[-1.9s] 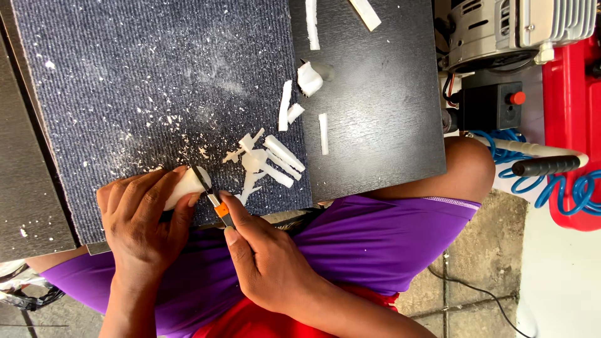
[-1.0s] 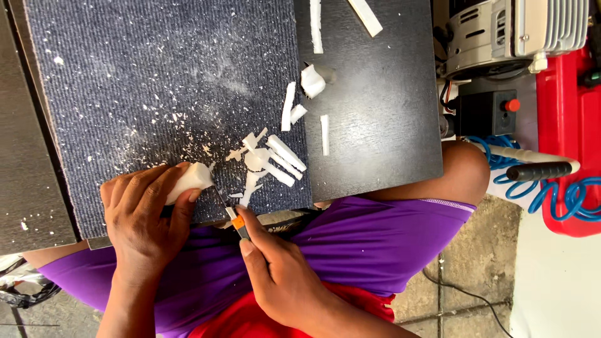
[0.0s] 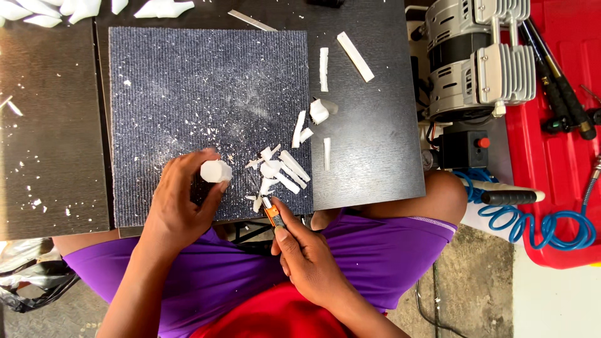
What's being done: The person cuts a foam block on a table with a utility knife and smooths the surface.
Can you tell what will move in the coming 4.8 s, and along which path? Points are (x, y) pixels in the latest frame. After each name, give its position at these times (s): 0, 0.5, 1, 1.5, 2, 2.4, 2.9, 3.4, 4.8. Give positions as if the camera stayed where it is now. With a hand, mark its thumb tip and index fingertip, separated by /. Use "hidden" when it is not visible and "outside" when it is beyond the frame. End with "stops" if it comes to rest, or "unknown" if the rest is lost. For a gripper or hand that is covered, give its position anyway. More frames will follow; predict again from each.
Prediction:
orange and black utility knife: (273, 215) (262, 215) (249, 213) (245, 212) (239, 196) (242, 201) (245, 199) (245, 191) (243, 207)
left hand: (223, 183)/(215, 154) (213, 190)/(205, 167) (216, 185)/(203, 171) (219, 182)/(205, 171) (217, 187)/(204, 176) (218, 186)/(203, 178) (217, 186)/(203, 178) (217, 186)/(202, 177) (217, 187)/(208, 178)
right hand: (280, 231)/(273, 199) (269, 234)/(262, 198) (254, 235)/(252, 198) (250, 231)/(247, 196) (244, 214)/(241, 181) (247, 217)/(244, 186) (249, 216)/(247, 184) (249, 211)/(248, 178) (249, 230)/(247, 191)

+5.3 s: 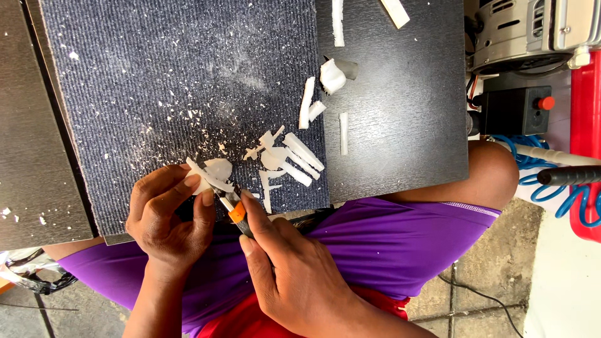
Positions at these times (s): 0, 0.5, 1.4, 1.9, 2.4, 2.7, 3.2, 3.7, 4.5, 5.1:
orange and black utility knife: (238, 215) (243, 204) (258, 209) (255, 219) (248, 226) (246, 227) (245, 215) (244, 212) (251, 200) (298, 232)
left hand: (207, 189)/(195, 181) (206, 189)/(194, 182) (207, 190)/(193, 182) (209, 190)/(192, 183) (209, 192)/(196, 183) (211, 193)/(198, 186) (211, 190)/(199, 186) (209, 192)/(196, 188) (212, 192)/(199, 190) (188, 198)/(188, 187)
right hand: (247, 247)/(246, 192) (251, 234)/(248, 184) (264, 233)/(261, 189) (263, 249)/(258, 198) (258, 258)/(253, 204) (256, 260)/(252, 205) (254, 246)/(250, 193) (253, 241)/(249, 190) (259, 224)/(255, 181) (301, 213)/(274, 197)

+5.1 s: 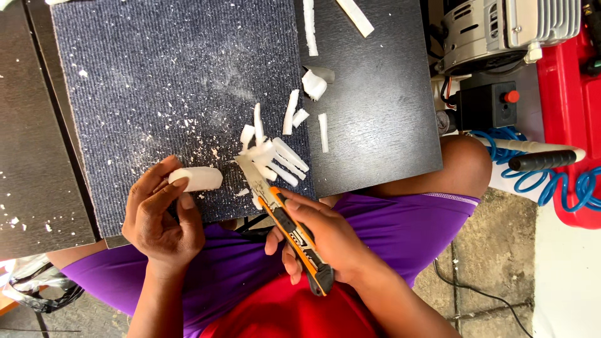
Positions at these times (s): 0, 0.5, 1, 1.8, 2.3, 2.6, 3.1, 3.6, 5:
white foam block: (195, 178) (200, 183) (208, 183) (204, 183) (205, 182) (206, 181) (208, 181) (192, 161) (193, 171)
orange and black utility knife: (286, 223) (292, 220) (261, 212) (234, 218) (239, 214) (240, 204) (248, 210) (282, 217) (276, 157)
left hand: (182, 192)/(182, 183) (198, 195)/(185, 187) (206, 196)/(197, 189) (205, 195)/(196, 192) (199, 194)/(195, 195) (204, 195)/(194, 196) (204, 193)/(194, 197) (186, 171)/(190, 170) (189, 184)/(178, 168)
right hand: (287, 204)/(263, 193) (295, 204)/(265, 209) (272, 230)/(260, 190) (244, 241)/(234, 198) (247, 235)/(239, 195) (247, 224)/(240, 188) (254, 231)/(249, 193) (286, 209)/(263, 201) (271, 172)/(277, 121)

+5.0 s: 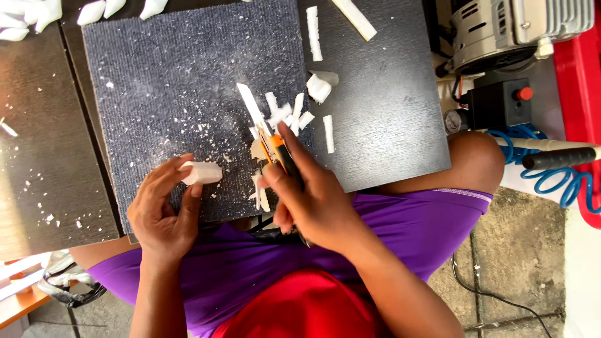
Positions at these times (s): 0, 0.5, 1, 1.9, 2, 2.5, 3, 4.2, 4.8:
orange and black utility knife: (276, 158) (288, 165) (298, 158) (239, 210) (239, 210) (237, 212) (235, 214) (232, 198) (236, 190)
left hand: (196, 185)/(186, 170) (196, 180)/(185, 166) (194, 181)/(184, 166) (212, 183)/(198, 176) (211, 182)/(198, 176) (206, 182)/(200, 179) (204, 180)/(195, 180) (207, 184)/(200, 185) (211, 185)/(202, 188)
right hand: (269, 171)/(278, 124) (281, 170)/(272, 129) (283, 163)/(266, 146) (247, 227)/(241, 191) (246, 228)/(240, 194) (241, 226)/(234, 194) (239, 229)/(233, 196) (235, 209)/(229, 179) (241, 205)/(235, 178)

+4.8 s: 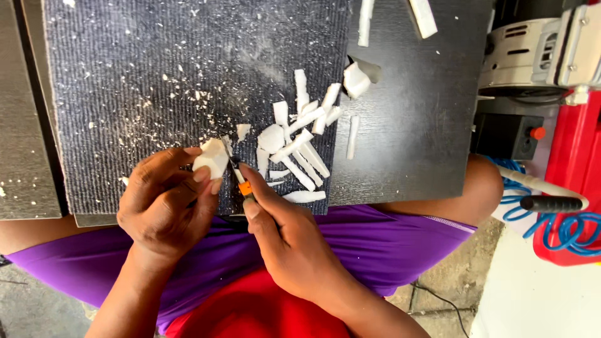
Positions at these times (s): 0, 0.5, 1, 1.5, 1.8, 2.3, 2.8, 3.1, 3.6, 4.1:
orange and black utility knife: (246, 190) (269, 200) (239, 226) (238, 227) (240, 227) (238, 212) (245, 207) (244, 195) (249, 195) (276, 219)
left hand: (213, 177)/(201, 179) (200, 180)/(193, 173) (209, 179)/(199, 175) (210, 182)/(198, 183) (208, 181)/(198, 185) (210, 182)/(203, 182) (212, 182)/(203, 182) (213, 181)/(205, 180) (212, 182)/(203, 180) (210, 175)/(193, 175)
right hand: (253, 212)/(243, 171) (275, 225)/(264, 180) (248, 249)/(236, 201) (244, 249)/(235, 201) (247, 249)/(238, 200) (244, 233)/(234, 187) (250, 226)/(240, 184) (253, 212)/(239, 169) (255, 214)/(244, 173) (285, 232)/(273, 188)

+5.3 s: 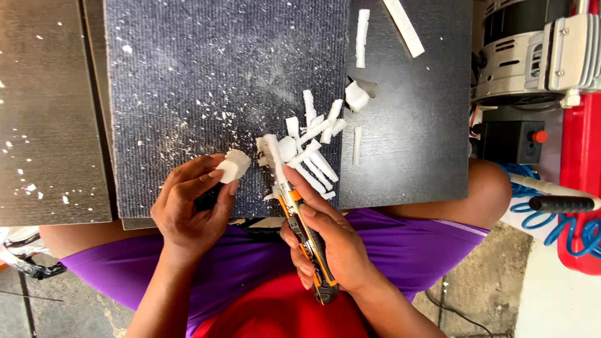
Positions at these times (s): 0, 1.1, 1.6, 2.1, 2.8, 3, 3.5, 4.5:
orange and black utility knife: (298, 221) (298, 216) (295, 215) (277, 208) (259, 213) (255, 206) (259, 207) (262, 192)
right hand: (302, 210)/(287, 167) (302, 207)/(290, 165) (302, 205)/(297, 158) (285, 216)/(270, 179) (264, 229)/(257, 185) (259, 222)/(254, 180) (263, 221)/(258, 180) (267, 204)/(267, 165)

